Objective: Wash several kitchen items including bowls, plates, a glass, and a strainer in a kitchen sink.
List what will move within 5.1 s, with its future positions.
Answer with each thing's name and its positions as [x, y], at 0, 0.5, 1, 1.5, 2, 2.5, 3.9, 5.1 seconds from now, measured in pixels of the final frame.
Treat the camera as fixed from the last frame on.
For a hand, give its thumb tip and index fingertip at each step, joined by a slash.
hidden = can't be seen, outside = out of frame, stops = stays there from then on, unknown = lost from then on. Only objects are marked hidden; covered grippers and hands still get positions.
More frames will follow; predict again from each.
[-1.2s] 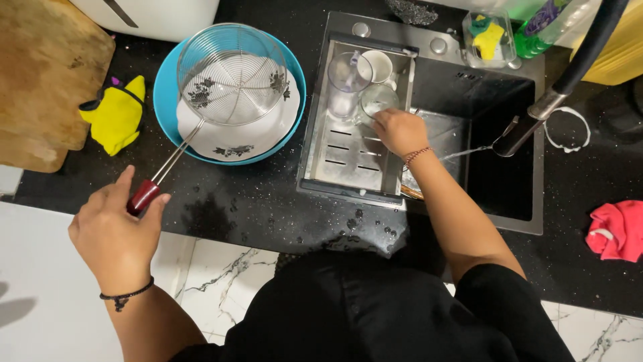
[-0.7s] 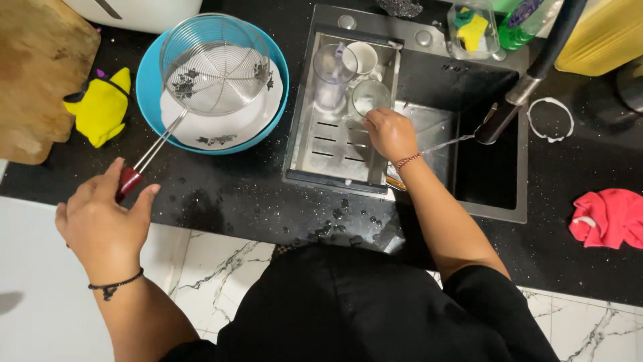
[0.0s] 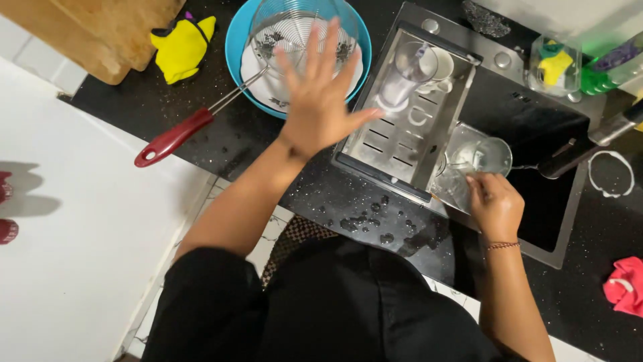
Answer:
clear glass mug: [486, 159] [489, 158] [490, 157] [488, 159] [493, 170] [530, 185] [513, 180] [499, 173]
left hand: [379, 115]/[355, 49] [394, 85]/[350, 62] [405, 83]/[353, 66] [402, 79]/[356, 40] [440, 82]/[430, 25] [520, 178]/[523, 166] [498, 156]/[503, 173] [484, 151]/[482, 152]
right hand: [468, 178]/[474, 179] [468, 177]/[476, 179] [468, 177]/[477, 179] [465, 178]/[475, 181] [476, 189]/[483, 191] [522, 200]/[523, 198] [533, 182]/[523, 181] [494, 217]/[501, 183]

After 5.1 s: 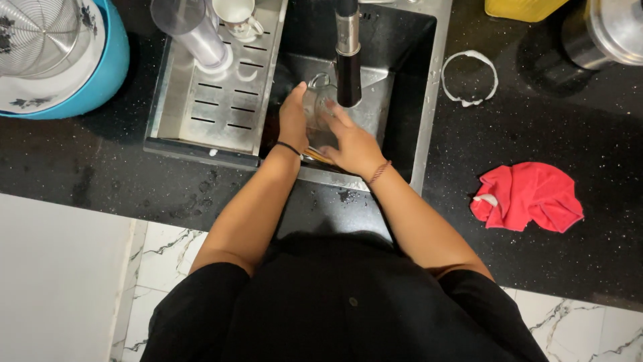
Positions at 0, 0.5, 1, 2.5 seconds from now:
clear glass mug: [321, 106] [333, 118] [327, 104] [330, 109]
left hand: [301, 84]/[309, 85] [317, 90]/[328, 98] [312, 86]/[329, 98] [314, 81]/[333, 99]
right hand: [320, 155]/[320, 117] [316, 156]/[318, 116] [325, 128]/[324, 120] [356, 98]/[345, 102]

